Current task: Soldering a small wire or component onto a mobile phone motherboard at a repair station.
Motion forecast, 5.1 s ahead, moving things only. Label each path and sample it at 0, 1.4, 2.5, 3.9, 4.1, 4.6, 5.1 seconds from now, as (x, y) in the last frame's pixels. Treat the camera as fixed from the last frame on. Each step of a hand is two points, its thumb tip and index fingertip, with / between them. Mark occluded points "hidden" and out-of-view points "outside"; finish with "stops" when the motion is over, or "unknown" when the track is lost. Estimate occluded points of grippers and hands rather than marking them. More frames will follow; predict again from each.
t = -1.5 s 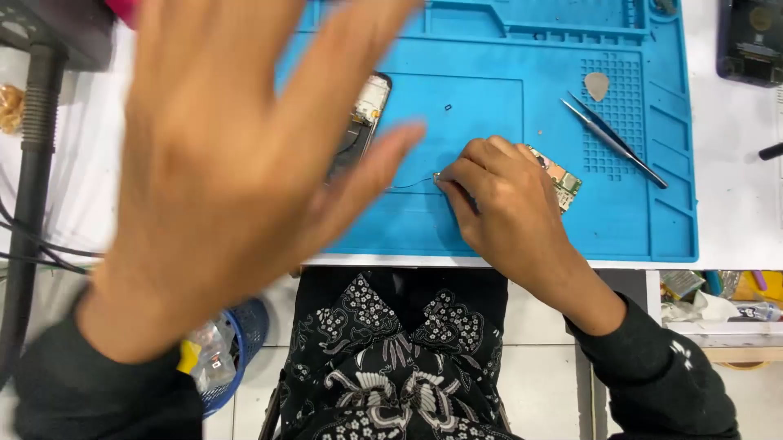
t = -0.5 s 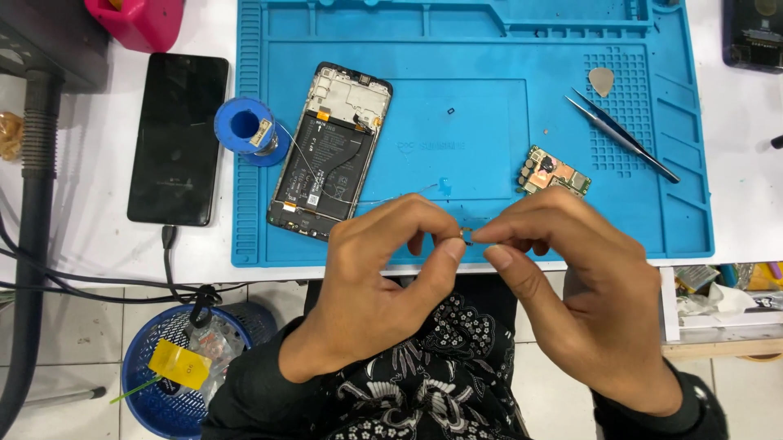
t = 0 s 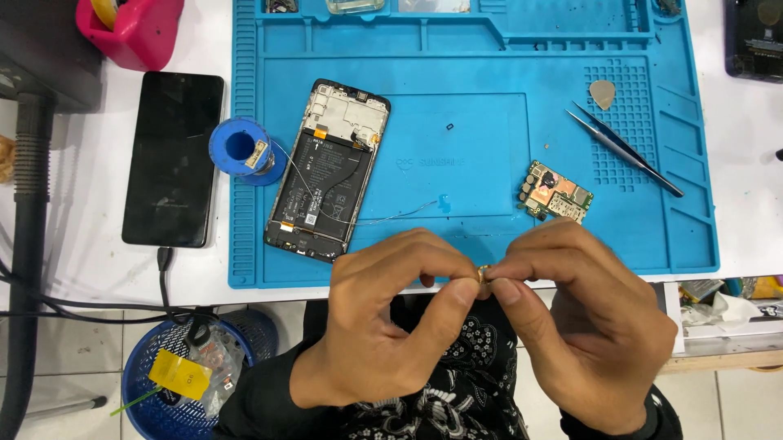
small gold flex connector piece: (483, 273) (464, 232) (500, 278) hidden hidden hidden hidden
left hand: (463, 280)/(471, 290) (458, 239)/(453, 250) (491, 285)/(481, 296) (386, 305)/(380, 320) (401, 301)/(394, 314) (409, 297)/(399, 308) (398, 331)/(396, 344)
right hand: (497, 274)/(498, 275) (468, 233)/(470, 248) (527, 286)/(516, 282) (660, 182)/(662, 158) (572, 201)/(555, 185) (479, 202)/(475, 191) (668, 175)/(673, 151)

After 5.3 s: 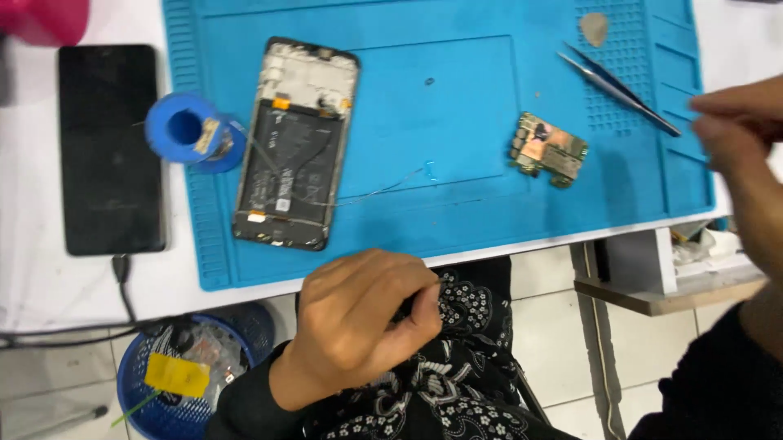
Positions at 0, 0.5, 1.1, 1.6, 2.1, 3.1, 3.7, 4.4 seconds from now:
small gold flex connector piece: hidden hidden (426, 269) (436, 268) (441, 258) (454, 233) (486, 225) (437, 189)
phone motherboard: (548, 150) (559, 151) (580, 172) (557, 175) stops
small silver scalpel blade: hidden hidden hidden hidden hidden (699, 3) (501, 239) (455, 215)
left hand: (434, 281)/(429, 291) (436, 253)/(430, 265) (424, 265)/(418, 267) (433, 255)/(425, 269) (423, 245)/(423, 264) (447, 233)/(444, 240) (485, 225)/(468, 245) (436, 187)/(426, 209)
right hand: (675, 125)/(671, 101) (570, 183)/(593, 114) (594, 193)/(635, 161) (658, 117)/(666, 116) (687, 23)/(690, 18) (685, 26)/(687, 35) (516, 251)/(512, 233) (467, 220)/(469, 204)

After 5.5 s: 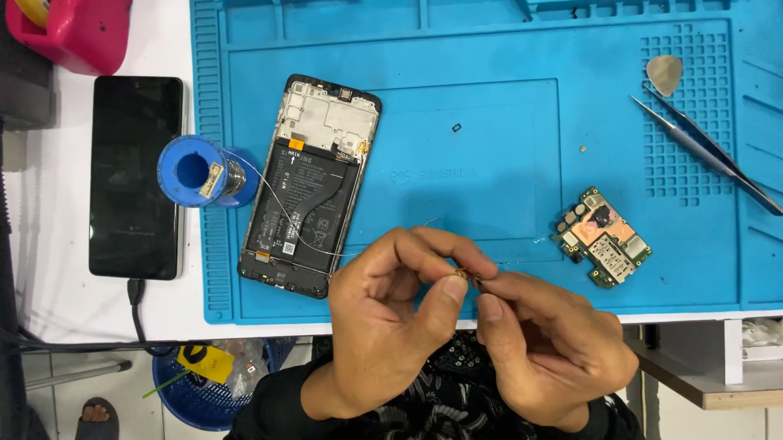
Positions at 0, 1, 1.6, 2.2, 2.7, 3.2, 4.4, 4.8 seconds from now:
small gold flex connector piece: (462, 274) (467, 276) (467, 276) (466, 277) (470, 281) stops
small silver scalpel blade: (476, 282) (480, 287) (480, 288) (478, 289) (482, 290) (481, 296) stops
left hand: (461, 276)/(450, 286) (465, 280)/(458, 285) (464, 280)/(457, 285) (462, 281)/(456, 285) (471, 288)/(461, 288) (471, 291)/(460, 292) (463, 294)/(460, 292) (467, 296)/(459, 294)
right hand: (487, 292)/(498, 274) (488, 298)/(497, 282) (485, 297)/(496, 282) (482, 299)/(492, 283) (493, 301)/(502, 283) (489, 303)/(498, 287) (489, 308)/(496, 288) (488, 304)/(490, 290)

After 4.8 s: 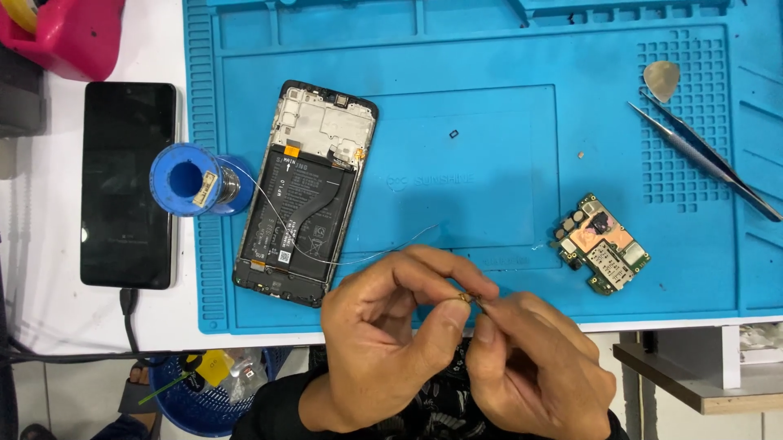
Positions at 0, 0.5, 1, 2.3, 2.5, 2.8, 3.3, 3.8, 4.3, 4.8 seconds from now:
small gold flex connector piece: (465, 297) (464, 296) (466, 295) (465, 293) (465, 295) (463, 294) (518, 322) (558, 369) (543, 303) (470, 282)
small silver scalpel blade: (480, 307) (475, 306) (478, 302) (474, 301) (474, 304) (499, 333) (717, 259) (716, 268) stops
left hand: (464, 307)/(456, 305) (463, 303)/(453, 306) (464, 304)/(456, 306) (466, 301)/(461, 304) (466, 301)/(459, 305) (463, 300)/(456, 308) (529, 331)/(518, 337) (556, 368)/(543, 374) (427, 345)/(421, 365) (341, 360)/(365, 400)
right hand: (486, 313)/(488, 298) (479, 314)/(483, 303) (484, 310)/(488, 299) (488, 304)/(490, 298) (485, 307)/(490, 299) (510, 345)/(518, 325) (726, 284)/(768, 276) (635, 420)/(640, 418) (570, 324)/(571, 321) (487, 286)/(486, 294)

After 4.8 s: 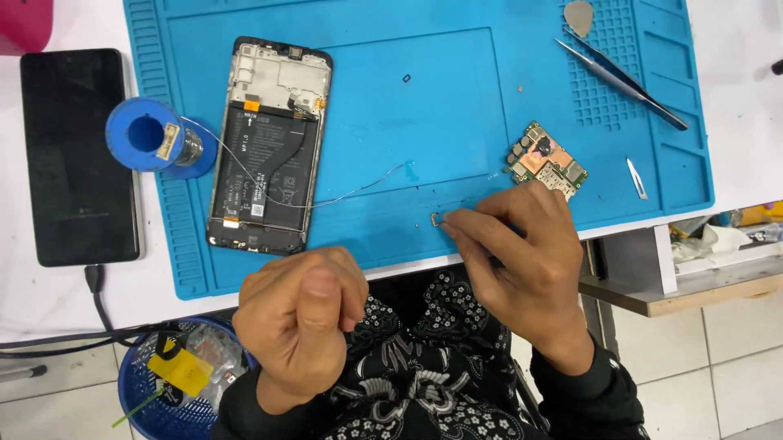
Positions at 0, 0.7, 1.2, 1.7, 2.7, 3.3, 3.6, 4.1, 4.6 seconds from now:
left hand: (324, 272)/(351, 322) outside unknown
right hand: (451, 217)/(450, 223) (515, 224)/(517, 203) (514, 214)/(492, 183) (438, 272)/(467, 206) unknown

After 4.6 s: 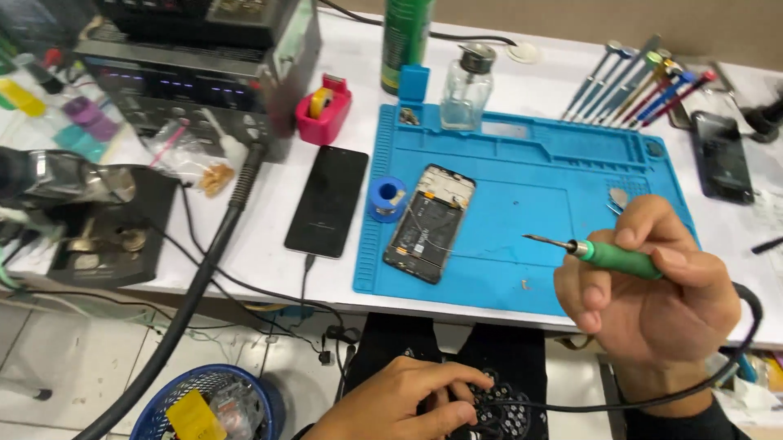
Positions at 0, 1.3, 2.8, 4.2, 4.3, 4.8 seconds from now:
green and black soldering iron: (636, 263) (636, 328) (601, 323) stops
solder wire strand from blue spool: (453, 252) (489, 243) (510, 283) stops
left hand: (473, 407)/(491, 387) (496, 233)/(489, 243) (499, 260)/(508, 270) stops
right hand: (661, 254)/(624, 251) (611, 314)/(616, 310) (566, 318)/(573, 308) stops

